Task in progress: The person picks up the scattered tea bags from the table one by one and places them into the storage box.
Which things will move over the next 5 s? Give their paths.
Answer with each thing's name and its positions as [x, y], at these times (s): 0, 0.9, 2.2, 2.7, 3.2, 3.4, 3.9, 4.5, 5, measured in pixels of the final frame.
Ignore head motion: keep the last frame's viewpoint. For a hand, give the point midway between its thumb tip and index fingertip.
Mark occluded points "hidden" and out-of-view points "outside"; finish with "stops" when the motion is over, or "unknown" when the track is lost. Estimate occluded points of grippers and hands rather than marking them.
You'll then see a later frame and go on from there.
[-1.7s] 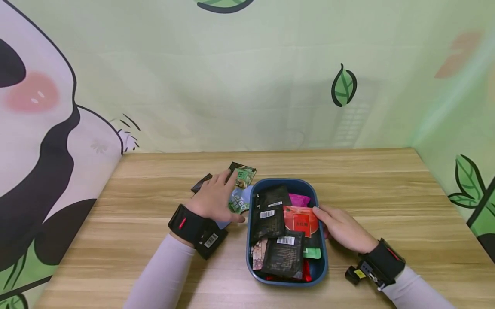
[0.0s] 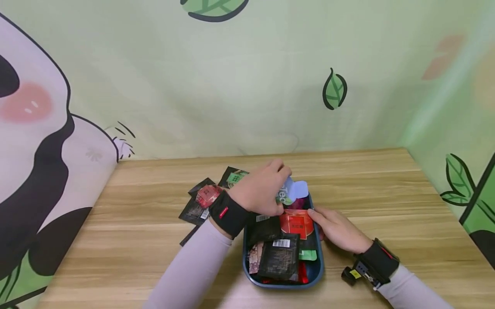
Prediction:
light blue pouch: [292, 192] [279, 195] stops
red and black tea bag: [207, 194] hidden [215, 191] [251, 208] [266, 231] stops
black tea bag with barcode: [190, 237] [190, 237] [190, 237] [190, 237] [190, 237] [190, 237] [190, 237] [205, 242] [205, 254]
left hand: [280, 187] [237, 176] [214, 188] [251, 201] [272, 216] [271, 220] [232, 215] [208, 236] [209, 248]

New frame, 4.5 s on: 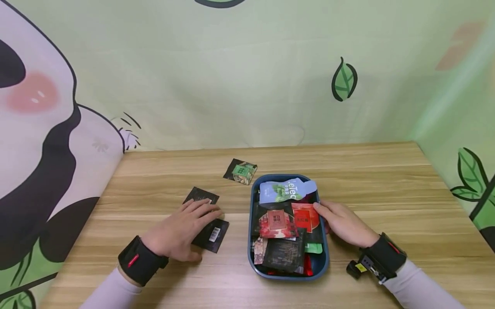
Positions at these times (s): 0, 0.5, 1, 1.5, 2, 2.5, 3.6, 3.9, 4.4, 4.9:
black tea bag with barcode: [211, 234] [211, 246] [224, 244] [283, 212] [297, 221] stops
black tea bag with barcode: [200, 197] [200, 197] [200, 197] [200, 197] [200, 197] hidden [206, 202] [208, 203] [211, 203] [245, 187]
left hand: [213, 228] [214, 240] [227, 239] [279, 209] [297, 211] [246, 190] [210, 198] [211, 201] [212, 201] [246, 185]

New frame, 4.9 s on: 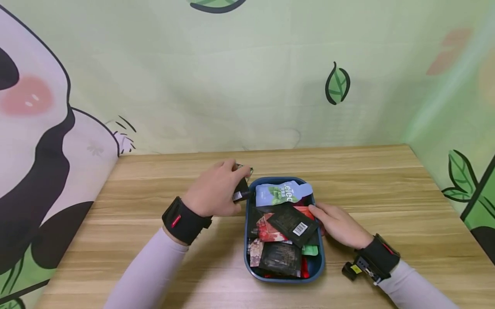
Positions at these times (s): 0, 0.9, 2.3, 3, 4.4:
black tea bag with barcode: [241, 190] [279, 193] stops
green patterned tea bag: [244, 169] hidden [243, 176] [237, 182] [278, 213]
left hand: [242, 188] [275, 183] [242, 176] [234, 183] [287, 200]

